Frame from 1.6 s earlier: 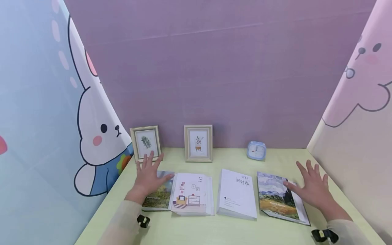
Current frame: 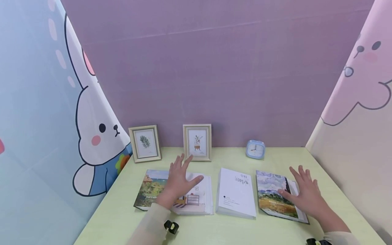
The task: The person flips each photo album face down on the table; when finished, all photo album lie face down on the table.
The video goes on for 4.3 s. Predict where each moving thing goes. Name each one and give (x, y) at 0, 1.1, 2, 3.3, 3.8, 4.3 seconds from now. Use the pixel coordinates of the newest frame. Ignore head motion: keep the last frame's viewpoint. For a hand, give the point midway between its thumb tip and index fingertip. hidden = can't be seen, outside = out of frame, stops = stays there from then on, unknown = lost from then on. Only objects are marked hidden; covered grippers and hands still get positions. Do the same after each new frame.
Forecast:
left hand: (196, 166) (220, 172) (242, 179) (262, 192) (263, 193) (265, 188)
right hand: (284, 179) (275, 189) (276, 196) (277, 198) (278, 196) (278, 191)

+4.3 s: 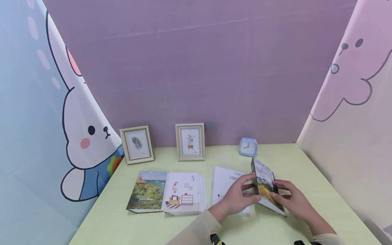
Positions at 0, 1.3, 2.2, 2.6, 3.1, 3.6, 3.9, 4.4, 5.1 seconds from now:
green album with wheat field painting: (267, 186) (266, 182) (275, 183) (277, 185) (277, 187) (277, 188) (278, 190) stops
left hand: (258, 186) (262, 189) (271, 201) (272, 206) (272, 208) (273, 211) (273, 212) (275, 217) (274, 215)
right hand: (271, 187) (272, 183) (287, 177) (291, 177) (293, 180) (296, 185) (296, 188) (295, 194) (294, 194)

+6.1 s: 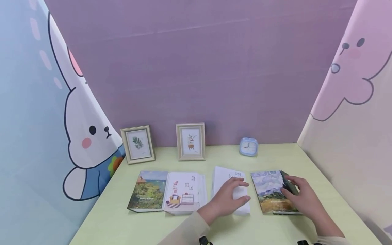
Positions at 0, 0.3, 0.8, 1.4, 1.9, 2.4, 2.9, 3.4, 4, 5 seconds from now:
left hand: (248, 191) (237, 187) (224, 188) (212, 189) (214, 193) (215, 197) (216, 196) (212, 192) stops
right hand: (282, 184) (275, 183) (260, 184) (241, 190) (235, 197) (238, 198) (237, 197) (237, 196) (234, 194) (230, 190)

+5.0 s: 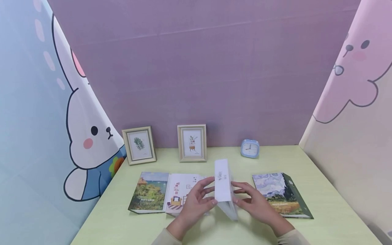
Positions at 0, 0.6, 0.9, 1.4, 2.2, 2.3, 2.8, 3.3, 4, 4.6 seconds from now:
white album with black lettering: (225, 189) (225, 189) (226, 188) (227, 189) (231, 189) (231, 190) (233, 190) (233, 189) (234, 191) (235, 193)
left hand: (213, 191) (215, 192) (217, 193) (218, 195) (222, 201) (222, 202) (224, 205) stops
right hand: (231, 192) (231, 191) (231, 191) (234, 189) (238, 186) (239, 185) (242, 182) (242, 183) (244, 186) (245, 189)

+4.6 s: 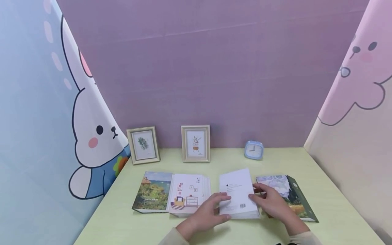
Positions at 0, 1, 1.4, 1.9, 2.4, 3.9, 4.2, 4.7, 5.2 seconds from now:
left hand: (230, 207) (232, 210) (232, 210) (232, 210) (231, 210) (174, 182) (169, 184) (171, 187) (174, 190)
right hand: (249, 191) (249, 196) (250, 196) (250, 195) (250, 193) (214, 187) (208, 191) (201, 199) (200, 203)

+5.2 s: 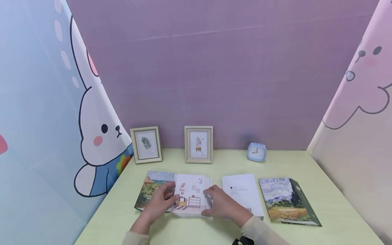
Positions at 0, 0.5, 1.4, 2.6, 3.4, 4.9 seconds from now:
pink album with room illustration: (193, 195) (193, 195) (193, 193) (190, 191) (189, 190) (203, 193)
left hand: (176, 189) (176, 192) (177, 188) (176, 183) (180, 186) (195, 200)
right hand: (202, 204) (202, 205) (201, 202) (195, 199) (192, 194) (210, 194)

